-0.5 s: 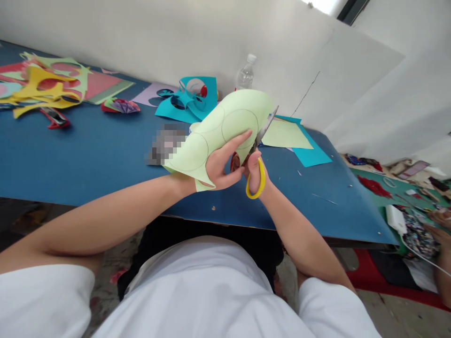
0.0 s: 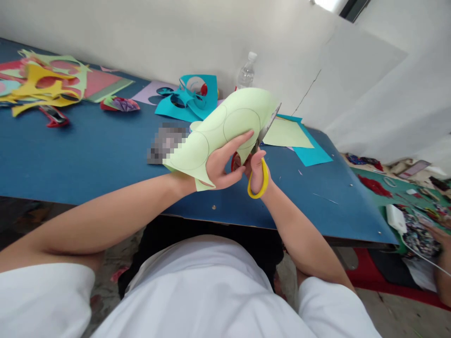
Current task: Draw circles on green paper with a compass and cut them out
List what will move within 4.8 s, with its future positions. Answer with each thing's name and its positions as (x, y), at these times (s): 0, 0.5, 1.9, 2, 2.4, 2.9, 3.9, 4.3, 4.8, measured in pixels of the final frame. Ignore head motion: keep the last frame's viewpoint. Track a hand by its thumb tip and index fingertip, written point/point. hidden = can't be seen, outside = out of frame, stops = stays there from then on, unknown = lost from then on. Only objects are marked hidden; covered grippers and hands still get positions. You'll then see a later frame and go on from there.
light green paper with drawn circles: (223, 129) (222, 129) (221, 128) (221, 127) (220, 127) (219, 126) (218, 124) stops
left hand: (241, 168)/(255, 131) (241, 169)/(254, 132) (237, 166)/(257, 135) (237, 165)/(255, 133) (236, 163)/(253, 136) (238, 161)/(249, 138) (235, 155)/(240, 147) (234, 154)/(235, 147) (232, 152)/(232, 149)

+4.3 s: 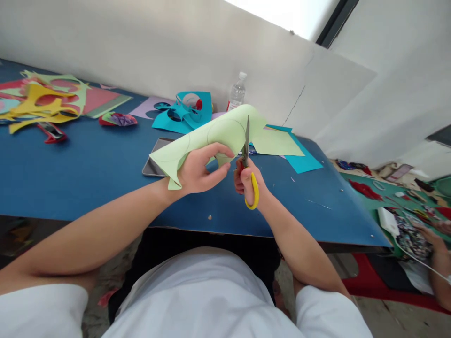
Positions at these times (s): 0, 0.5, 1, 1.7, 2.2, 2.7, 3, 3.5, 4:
left hand: (229, 165)/(230, 158) (226, 164)/(226, 160) (224, 155)/(226, 138) (229, 148)/(224, 132) (225, 150)/(223, 124) (227, 154)/(225, 127) (229, 156)/(227, 130) (230, 159)/(230, 132) (231, 162)/(232, 140)

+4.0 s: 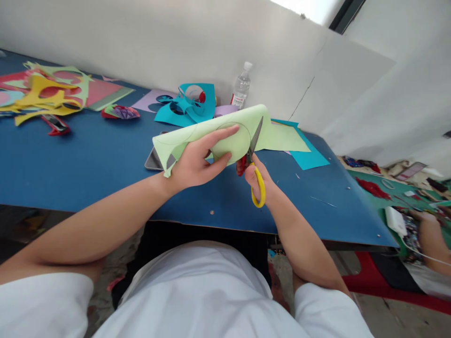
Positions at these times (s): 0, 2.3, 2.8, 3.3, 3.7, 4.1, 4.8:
left hand: (234, 157)/(236, 134) (233, 162)/(241, 145) (231, 162)/(243, 131) (232, 163)/(242, 130) (230, 161)/(242, 129) (230, 160)/(243, 126) (229, 159)/(233, 121)

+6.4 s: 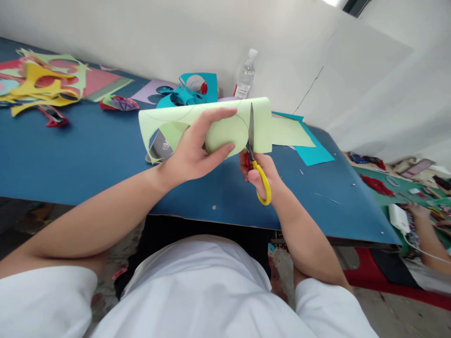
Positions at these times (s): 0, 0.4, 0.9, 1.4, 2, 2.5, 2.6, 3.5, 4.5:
left hand: (233, 149)/(237, 110) (231, 152)/(231, 113) (230, 146)/(238, 115) (230, 147)/(236, 122) (232, 146)/(237, 122) (234, 151)/(241, 125) (233, 149)/(239, 124) (233, 149)/(240, 125) (233, 149)/(241, 128)

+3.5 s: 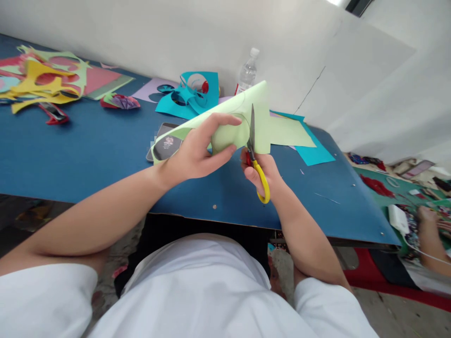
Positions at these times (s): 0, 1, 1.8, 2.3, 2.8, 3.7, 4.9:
right hand: (241, 170)/(238, 162) (240, 169)/(239, 163) (233, 167)/(238, 163) (232, 167)/(238, 163) (231, 167)/(239, 163) stops

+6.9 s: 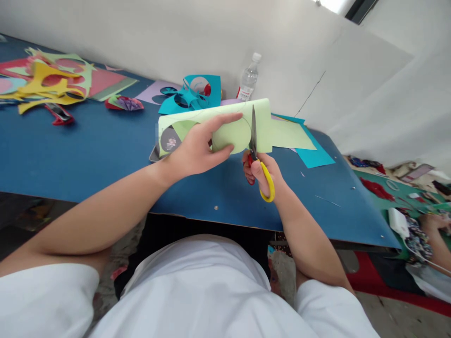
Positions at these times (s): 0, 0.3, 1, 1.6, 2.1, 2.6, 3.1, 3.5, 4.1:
light green paper with drawn circles: (216, 124) (216, 124) (218, 121) (216, 121) (212, 120) (213, 116) (206, 105) (213, 110) (218, 116)
left hand: (232, 148)/(238, 117) (236, 147)/(238, 106) (232, 148)/(236, 99) (232, 150)/(237, 101) (231, 150)/(235, 104) (230, 147)/(232, 102) (227, 141)/(230, 98) (227, 141)/(232, 103) (225, 146)/(233, 100)
right hand: (248, 161)/(240, 164) (248, 159)/(242, 166) (248, 160)/(243, 168) (247, 161)/(245, 169) (247, 163)/(245, 171) (244, 160)/(243, 167) (248, 152)/(238, 164) (249, 157)/(236, 163) (247, 164)/(234, 163)

